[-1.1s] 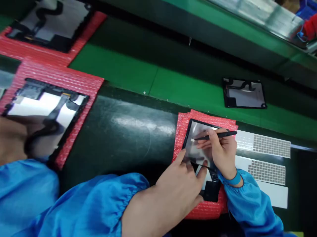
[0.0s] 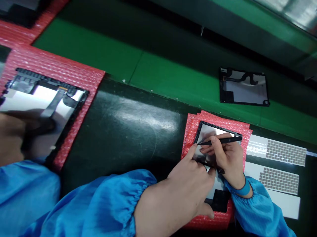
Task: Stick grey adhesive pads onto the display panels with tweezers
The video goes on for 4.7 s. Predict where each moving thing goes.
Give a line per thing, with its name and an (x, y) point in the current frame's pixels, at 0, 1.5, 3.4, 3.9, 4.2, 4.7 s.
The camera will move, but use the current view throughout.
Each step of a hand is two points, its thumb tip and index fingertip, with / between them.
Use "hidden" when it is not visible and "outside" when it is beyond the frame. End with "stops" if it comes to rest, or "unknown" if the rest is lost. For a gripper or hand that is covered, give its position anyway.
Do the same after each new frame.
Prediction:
black tweezers: (220, 141) hidden hidden hidden hidden outside
display panel with flex cable: (244, 87) (244, 87) (190, 62) (205, 163) (199, 161) (207, 157)
red bubble wrap bag: (213, 169) (213, 184) (221, 85) stops
left hand: (212, 218)/(206, 175) (194, 150)/(190, 157) (188, 75)/(193, 75) (250, 226)/(235, 191) (241, 213)/(227, 183) outside/(268, 231)

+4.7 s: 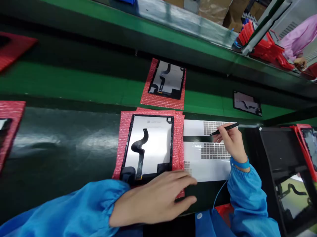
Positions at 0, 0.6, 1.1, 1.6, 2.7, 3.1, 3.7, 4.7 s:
black tweezers: (224, 129) (215, 143) (218, 140) (184, 127) (184, 128) (194, 127) (203, 167) (203, 164)
left hand: (194, 199)/(197, 186) (193, 184)/(198, 160) (197, 187)/(200, 164) (171, 164)/(173, 146) (171, 165)/(172, 141) (170, 163)/(172, 139) (178, 210)/(186, 178) (175, 207)/(187, 179)
right hand: (219, 127)/(219, 130) (211, 140)/(212, 143) (216, 135)/(215, 140) (180, 123)/(183, 129) (179, 124)/(181, 130) (192, 121)/(191, 128) (197, 165)/(196, 168) (197, 161)/(198, 165)

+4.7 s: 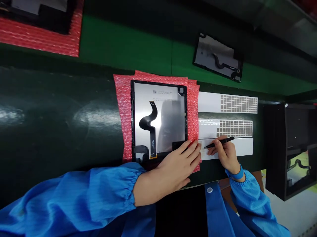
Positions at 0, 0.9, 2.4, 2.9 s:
black tweezers: (220, 142) (220, 142) (153, 90) (152, 90)
left hand: (191, 178)/(201, 155) (191, 178)/(201, 154) (172, 147)/(179, 127) (170, 148)/(174, 128)
right hand: (214, 140)/(213, 143) (215, 139)/(213, 143) (142, 81)/(148, 94) (139, 83)/(146, 95)

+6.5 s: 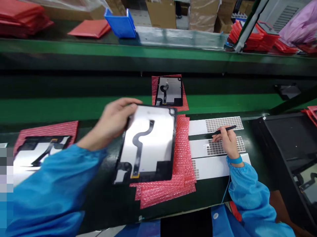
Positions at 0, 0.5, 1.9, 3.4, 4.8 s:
black tweezers: (223, 130) (221, 140) (219, 137) (191, 128) (196, 125)
right hand: (222, 126)/(218, 129) (217, 137)/(216, 141) (215, 132)/(215, 138) (187, 125)/(189, 130) (193, 120)/(194, 127)

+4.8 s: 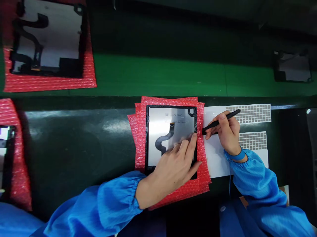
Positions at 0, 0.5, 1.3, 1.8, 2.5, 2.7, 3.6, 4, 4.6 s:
black tweezers: (221, 120) (234, 166) (227, 164) (232, 161) (167, 116) (167, 115) (169, 115) (169, 115) (183, 118)
left hand: (196, 159)/(195, 135) (213, 196)/(213, 170) (208, 204)/(212, 173) (209, 210)/(213, 178) (183, 165)/(184, 145) (122, 175)/(138, 145) outside/(39, 126) (95, 161)/(122, 134) (165, 149)/(156, 150)
right hand: (220, 112)/(216, 120) (229, 163)/(226, 164) (220, 163)/(218, 164) (229, 156)/(226, 160) (153, 111)/(161, 117) (155, 111)/(163, 116) (157, 110)/(164, 116) (156, 111)/(163, 117) (179, 108)/(182, 116)

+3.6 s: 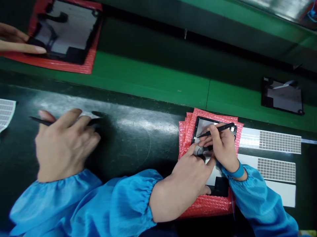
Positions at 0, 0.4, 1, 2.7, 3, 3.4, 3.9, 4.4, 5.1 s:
black tweezers: (216, 130) (216, 131) (236, 138) (273, 158) (275, 158) (286, 160) (296, 159) (290, 163) (274, 170)
display panel with flex cable: (282, 96) (282, 96) (282, 96) (247, 93) (249, 91) (258, 108) (209, 160) (208, 155) (208, 155)
left hand: (57, 133)/(104, 118) (163, 164)/(176, 140) (209, 163)/(195, 161) (231, 75)/(225, 71) (233, 72)/(226, 71) (241, 125)/(218, 82) (197, 183)/(183, 147) (256, 204)/(258, 179) (243, 200)/(248, 175)
right hand: (209, 125)/(208, 130) (207, 126)/(206, 130) (241, 130)/(230, 134) (283, 155)/(262, 152) (284, 156)/(262, 153) (296, 157)/(274, 153) (304, 155)/(285, 153) (287, 161)/(277, 160) (271, 167)/(264, 166)

